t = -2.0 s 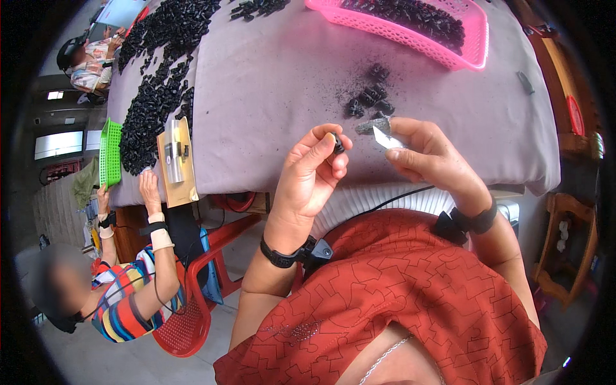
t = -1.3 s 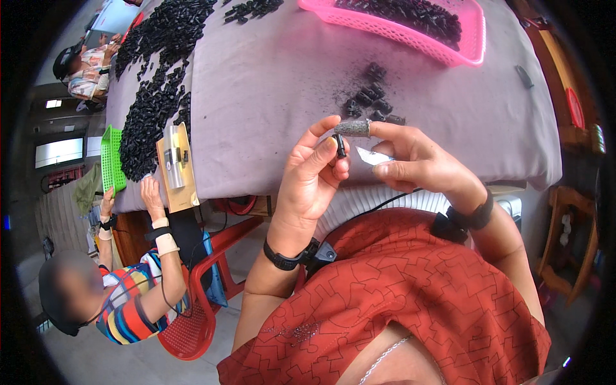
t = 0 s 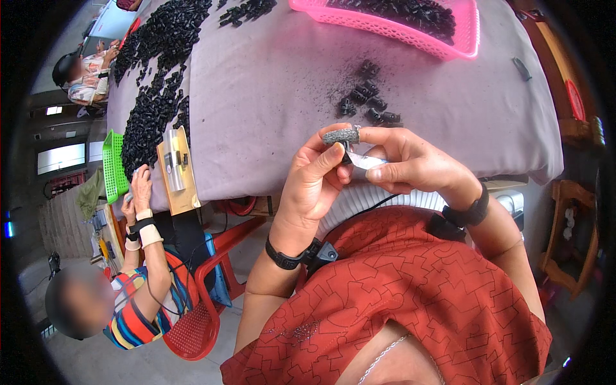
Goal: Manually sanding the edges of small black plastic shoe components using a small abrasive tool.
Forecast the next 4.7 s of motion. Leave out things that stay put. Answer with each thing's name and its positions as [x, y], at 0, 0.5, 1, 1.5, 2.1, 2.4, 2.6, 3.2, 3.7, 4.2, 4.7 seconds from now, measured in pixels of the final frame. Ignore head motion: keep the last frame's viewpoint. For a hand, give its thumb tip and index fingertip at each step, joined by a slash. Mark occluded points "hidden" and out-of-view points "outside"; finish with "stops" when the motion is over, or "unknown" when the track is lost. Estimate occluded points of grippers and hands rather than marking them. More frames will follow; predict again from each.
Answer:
small silver-bladed trimming knife: [366, 162] [372, 139] [425, 101] [416, 100] [426, 101] [427, 101] [426, 102] [388, 142] [392, 145] [393, 141] [397, 134]
small black plastic shoe component: [345, 154] [351, 144] outside hidden hidden hidden hidden hidden hidden hidden hidden
small black plastic shoe component: [373, 116] [373, 116] [373, 116] [382, 114] [392, 112] [396, 111] [394, 94] [354, 125] [370, 134] [367, 136] [350, 135]
left hand: [337, 146]/[344, 126] [338, 136]/[349, 119] outside [381, 107]/[385, 96] [390, 115]/[386, 108] [391, 113]/[389, 106] [387, 99]/[387, 94] [340, 121]/[348, 117] [357, 124]/[365, 123] [356, 127]/[364, 127] [339, 129]/[352, 119]
right hand: [372, 173]/[339, 146] [374, 147]/[353, 143] [423, 100]/[418, 107] [418, 105]/[411, 111] [424, 106]/[416, 109] [426, 106]/[412, 102] [426, 109]/[414, 97] [395, 155]/[366, 112] [398, 159]/[371, 126] [397, 150]/[373, 132] [398, 144]/[381, 135]

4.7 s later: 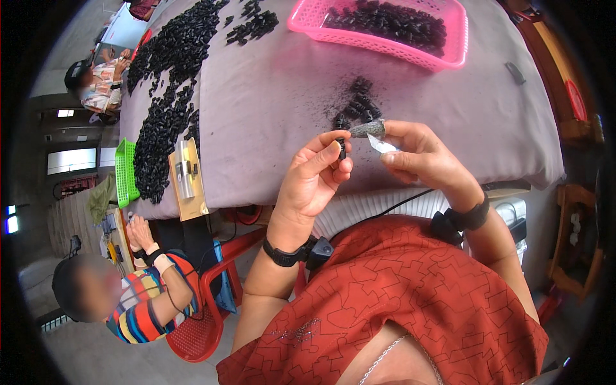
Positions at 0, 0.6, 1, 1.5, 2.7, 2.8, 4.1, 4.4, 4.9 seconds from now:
small silver-bladed trimming knife: [383, 146] [380, 153] [374, 162] [375, 160] [376, 168] [376, 167] [379, 159] [394, 129] [420, 105]
small black plastic shoe component: [341, 148] [346, 145] [356, 150] [357, 153] [356, 159] [356, 158] [362, 160] [367, 121] hidden
left hand: [331, 143]/[343, 133] [334, 142]/[342, 130] [345, 143]/[349, 131] [345, 145]/[353, 131] [349, 151]/[358, 129] [349, 151]/[358, 129] [356, 151]/[360, 127] [356, 117]/[364, 102] [364, 33]/[367, 26]
right hand: [383, 156]/[369, 147] [382, 163]/[358, 134] [380, 173]/[352, 137] [380, 171]/[353, 139] [380, 179]/[357, 153] [379, 178]/[357, 152] [382, 172]/[358, 151] [395, 140]/[372, 123] [418, 104]/[403, 95]

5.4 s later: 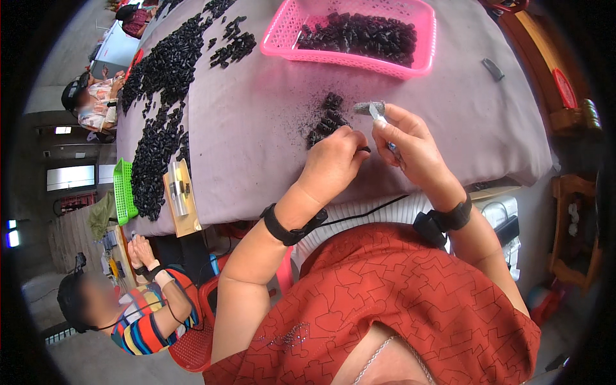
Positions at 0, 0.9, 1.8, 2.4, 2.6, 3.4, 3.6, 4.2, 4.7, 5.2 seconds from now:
small silver-bladed trimming knife: [379, 119] [352, 167] [351, 172] [351, 162] [353, 155] stops
small black plastic shoe component: [365, 149] [320, 159] [330, 165] [335, 165] [331, 162] stops
left hand: [362, 154]/[361, 142] [313, 155]/[320, 146] [326, 158]/[330, 143] [328, 159]/[333, 145] [327, 159]/[333, 143] [319, 157]/[326, 144] stops
right hand: [378, 120]/[368, 120] [353, 175]/[332, 146] [352, 181]/[331, 154] [352, 170]/[334, 157] [353, 162]/[337, 156] [354, 154]/[346, 154] [355, 154]/[348, 154] [354, 156]/[344, 156] stops

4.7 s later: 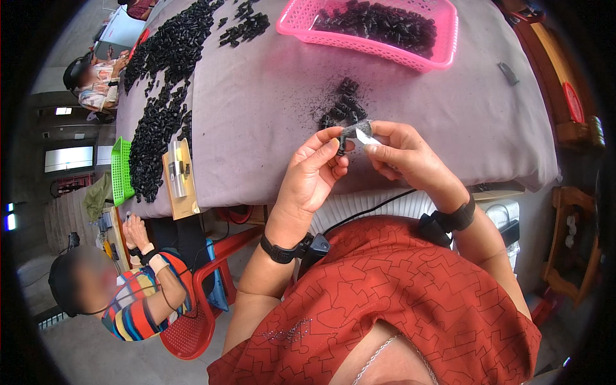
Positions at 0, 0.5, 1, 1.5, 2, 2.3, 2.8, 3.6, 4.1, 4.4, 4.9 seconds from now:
small silver-bladed trimming knife: [368, 139] [368, 138] [368, 137] [368, 136] [368, 135] [369, 136] [366, 141] [371, 135] [370, 134] [392, 110] [393, 111]
small black plastic shoe component: [342, 145] [342, 146] [342, 145] [343, 145] [343, 146] [343, 146] [338, 141] [335, 137] [338, 127] [377, 38] hidden
right hand: [368, 145]/[355, 145] [367, 144]/[355, 143] [367, 142]/[355, 144] [368, 142]/[356, 144] [367, 142]/[356, 143] [368, 143]/[357, 144] [366, 148]/[352, 141] [370, 141]/[358, 137] [369, 141]/[361, 140] [386, 114]/[377, 115] [388, 111]/[379, 113]

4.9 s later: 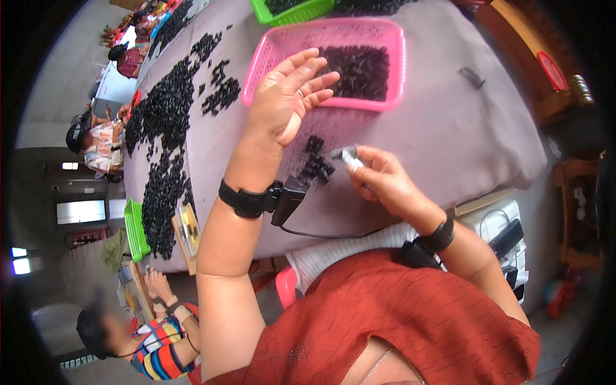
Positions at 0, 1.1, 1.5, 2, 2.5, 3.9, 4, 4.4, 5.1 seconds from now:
small silver-bladed trimming knife: [353, 163] [341, 180] [339, 185] [335, 204] [333, 210] [336, 192] [336, 192] [334, 199] [332, 204]
small black plastic shoe component: hidden [309, 185] [303, 196] [303, 196] [318, 204] [303, 200] [305, 198] [309, 198] [317, 203]
left hand: [311, 65]/[317, 56] [310, 193]/[307, 177] [295, 195]/[305, 183] [292, 194]/[299, 182] [307, 196]/[312, 183] [290, 197]/[300, 185] [293, 198]/[303, 183] [299, 198]/[306, 180] [305, 201]/[309, 181]
right hand: [347, 165]/[342, 167] [338, 188]/[333, 184] [338, 195]/[328, 184] [334, 214]/[316, 186] [333, 219]/[313, 195] [334, 200]/[329, 199] [333, 200]/[328, 198] [332, 206]/[319, 194] [332, 213]/[317, 197]

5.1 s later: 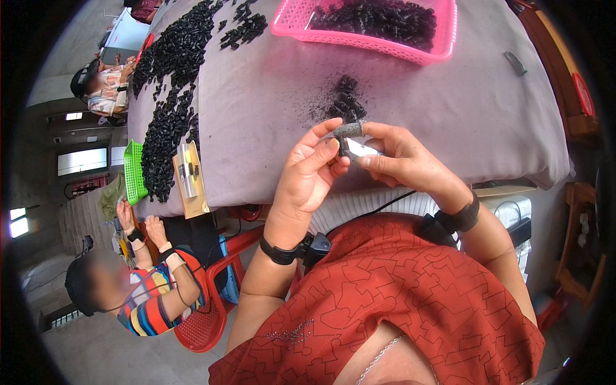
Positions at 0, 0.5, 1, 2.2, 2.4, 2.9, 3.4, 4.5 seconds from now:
small silver-bladed trimming knife: [362, 149] [362, 151] [362, 152] [362, 150] [362, 151] [362, 158] [362, 163] [458, 37]
left hand: [331, 141]/[336, 122] [334, 138]/[338, 121] [334, 141]/[339, 123] [336, 141]/[343, 123] [335, 142]/[343, 125] [339, 146]/[348, 126] [336, 146]/[346, 128] [294, 132]/[297, 119]
right hand: [362, 157]/[345, 139] [360, 160]/[346, 143] [359, 162]/[348, 147] [360, 158]/[346, 145] [361, 161]/[346, 150] [361, 168]/[344, 155] [362, 172]/[345, 160] [439, 37]/[442, 39]

